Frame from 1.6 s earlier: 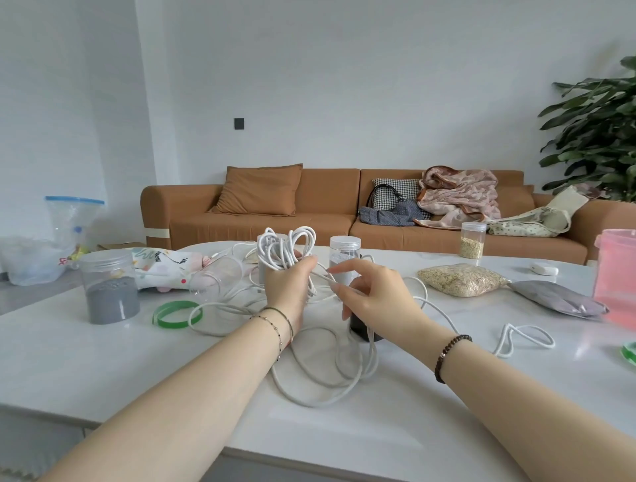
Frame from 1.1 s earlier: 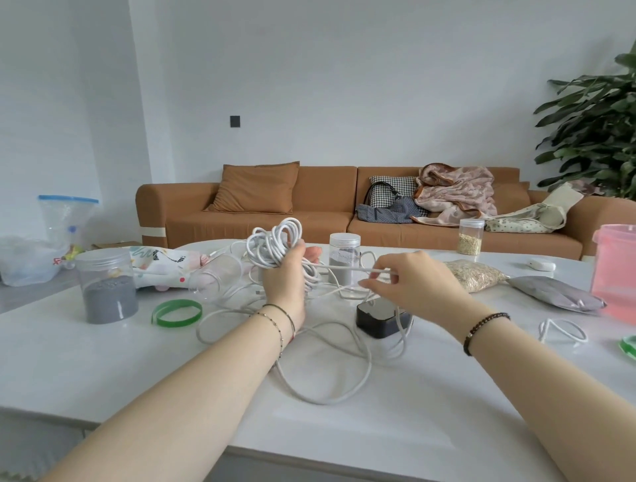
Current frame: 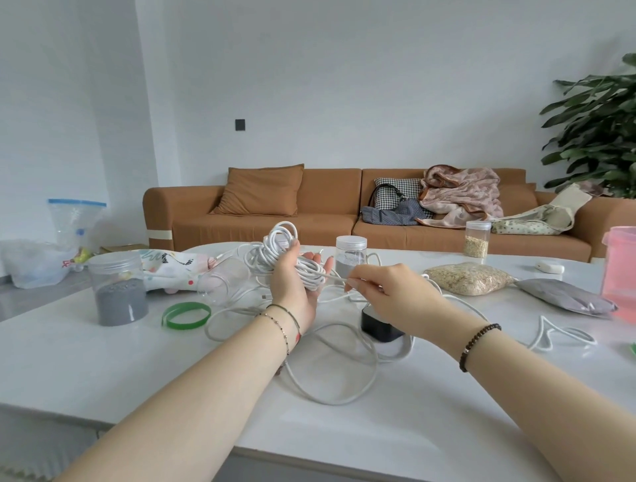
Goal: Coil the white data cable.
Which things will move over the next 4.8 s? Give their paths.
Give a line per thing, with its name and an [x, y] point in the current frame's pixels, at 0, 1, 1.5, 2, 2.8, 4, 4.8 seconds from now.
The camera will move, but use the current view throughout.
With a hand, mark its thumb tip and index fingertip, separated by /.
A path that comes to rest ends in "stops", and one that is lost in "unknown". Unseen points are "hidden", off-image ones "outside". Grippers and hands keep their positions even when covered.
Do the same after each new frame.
white data cable: [281, 252] [318, 254] [331, 258] [337, 264] [298, 249] [341, 259] [308, 256]
left hand: [304, 242]/[310, 250] [346, 258]/[346, 261] [356, 260]/[358, 265] [357, 266]/[365, 273] [318, 254]/[321, 256] [362, 270]/[366, 266] [329, 271]/[328, 271]
right hand: [353, 278]/[350, 288] [364, 288]/[357, 293] [361, 285]/[385, 284] [360, 276]/[403, 283] [378, 258]/[406, 289] [395, 243]/[402, 258] [362, 264]/[364, 276]

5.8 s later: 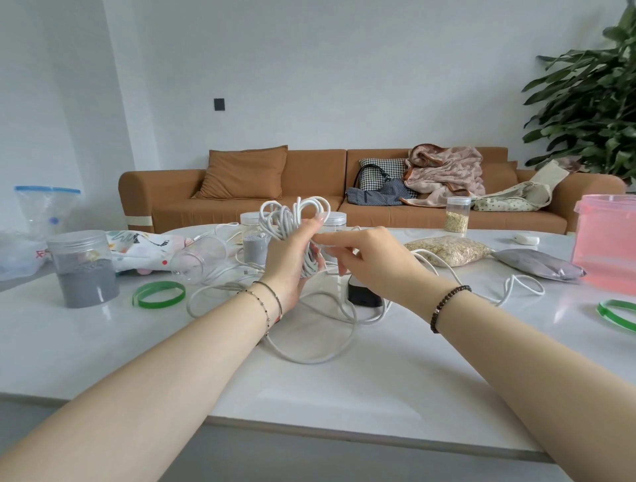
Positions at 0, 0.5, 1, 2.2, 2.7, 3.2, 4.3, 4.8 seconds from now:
white data cable: [292, 223] [245, 224] [291, 225] [301, 232] [311, 242] [325, 242] [301, 231] [295, 230]
left hand: [329, 218]/[324, 232] [276, 220]/[283, 227] [310, 215]/[311, 217] [322, 242]/[325, 241] [332, 242]/[335, 240] [340, 261]/[337, 248] [322, 258]/[319, 263] [321, 242]/[317, 242]
right hand: [333, 244]/[309, 236] [315, 261]/[302, 257] [324, 268]/[364, 279] [351, 236]/[372, 254] [360, 226]/[377, 244] [366, 229]/[389, 245] [338, 219]/[344, 225] [323, 243]/[335, 256]

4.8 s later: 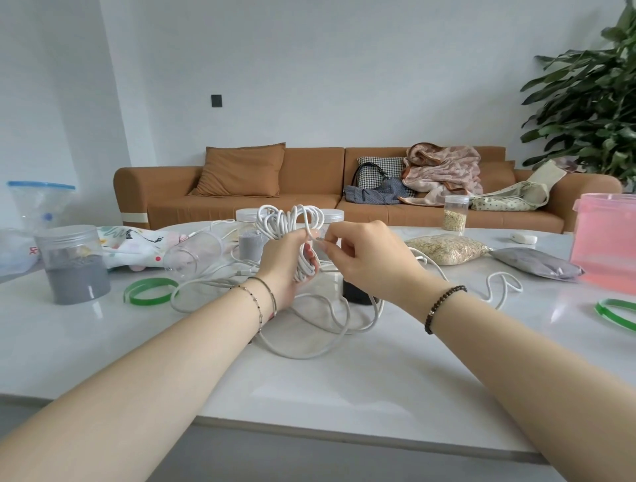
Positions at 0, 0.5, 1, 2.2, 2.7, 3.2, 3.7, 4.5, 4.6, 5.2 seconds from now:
white data cable: [291, 226] [289, 225] [278, 220] [309, 231] [323, 241] [323, 244] [267, 233] [349, 261] [347, 257] [283, 225]
left hand: [318, 239]/[314, 239] [322, 209]/[321, 226] [297, 229]/[298, 240] [318, 216]/[324, 229] [343, 234]/[353, 244] [343, 245]/[346, 259] [282, 220]/[285, 223] [363, 269]/[368, 270] [369, 269]/[364, 270] [304, 225]/[306, 234]
right hand: [319, 239]/[332, 252] [327, 238]/[312, 237] [312, 253]/[331, 266] [339, 247]/[367, 264] [340, 261]/[374, 260] [338, 261]/[361, 266] [347, 232]/[355, 256] [375, 186]/[371, 211] [367, 185]/[370, 208] [326, 231]/[329, 243]

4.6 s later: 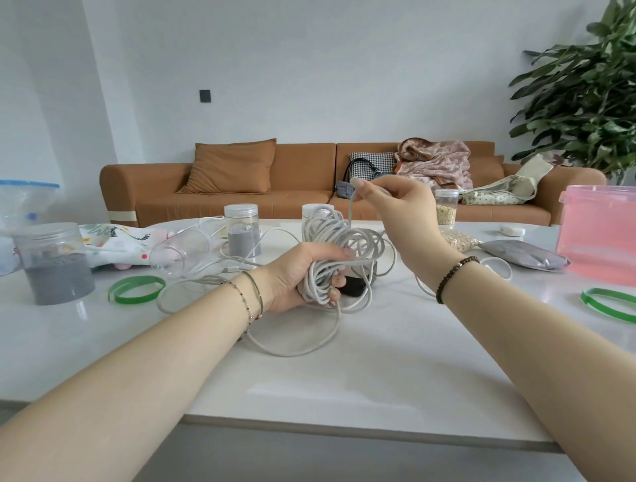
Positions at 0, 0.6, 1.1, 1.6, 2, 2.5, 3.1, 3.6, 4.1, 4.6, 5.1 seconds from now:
white data cable: [336, 250] [270, 219] [289, 222] [274, 212] [218, 228] [304, 226] [248, 217] [282, 227] [307, 232] [314, 234] [321, 237]
left hand: [357, 262]/[353, 263] [292, 220]/[295, 229] [314, 203]/[319, 217] [297, 201]/[297, 208] [224, 204]/[223, 225] [309, 212]/[324, 224] [261, 201]/[273, 211] [285, 211]/[294, 223] [317, 225]/[332, 237] [325, 239]/[339, 245] [344, 269]/[347, 256]
right hand: [355, 177]/[358, 201] [315, 225]/[318, 237] [313, 231]/[315, 240] [305, 243]/[317, 251] [296, 262]/[308, 280] [326, 250]/[338, 261] [299, 270]/[350, 280] [313, 254]/[355, 265] [336, 244]/[331, 251] [337, 245]/[360, 256] [352, 237]/[369, 245]

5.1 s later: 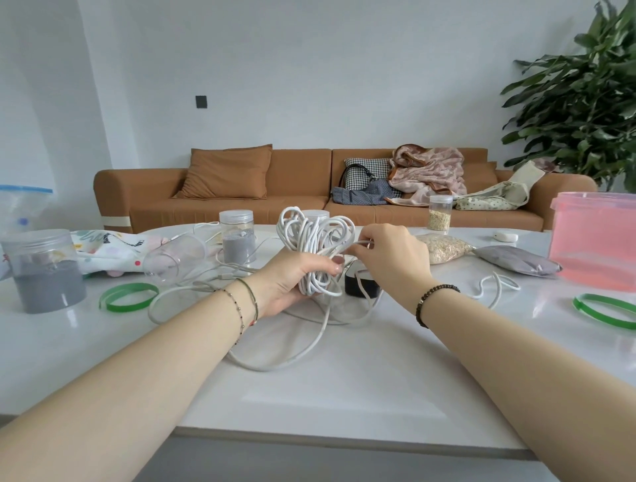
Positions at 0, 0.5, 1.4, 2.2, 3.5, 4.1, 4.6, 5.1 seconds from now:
white data cable: [316, 244] [306, 235] [268, 226] [287, 233] [272, 217] [281, 219] [244, 223] [273, 219]
left hand: [339, 276]/[343, 263] [311, 274]/[308, 263] [293, 243]/[291, 236] [306, 212]/[314, 234] [303, 229]/[298, 230] [310, 233]/[306, 233] [276, 227]/[271, 229] [289, 213]/[296, 223]
right hand: [347, 244]/[364, 252] [361, 221]/[365, 238] [304, 240]/[311, 253] [325, 244]/[323, 257] [301, 268]/[306, 261] [296, 261]/[305, 251] [295, 260]/[299, 263] [302, 260]/[358, 272]

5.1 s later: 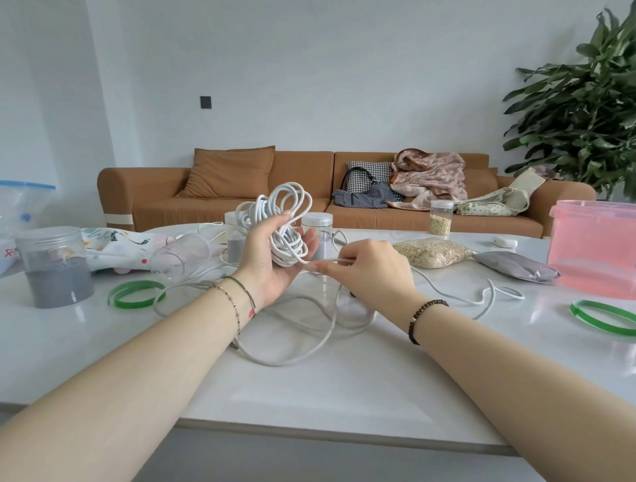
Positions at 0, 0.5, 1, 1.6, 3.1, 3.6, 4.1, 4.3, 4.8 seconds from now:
white data cable: [279, 221] [278, 222] [306, 233] [296, 231] [323, 242] [330, 235] [333, 249] [328, 245] [328, 252]
left hand: [295, 215]/[301, 225] [308, 239]/[301, 235] [326, 252]/[332, 251] [310, 239]/[316, 238] [341, 269]/[347, 260] [339, 281]/[335, 248] [353, 275]/[337, 230] [348, 266]/[330, 242] [312, 270]/[317, 257]
right hand: [307, 261]/[361, 273] [325, 256]/[339, 273] [326, 255]/[341, 271] [360, 222]/[362, 223] [358, 196]/[348, 194] [296, 247]/[329, 182] [330, 227]/[320, 227] [337, 219]/[324, 226] [342, 238]/[332, 214]

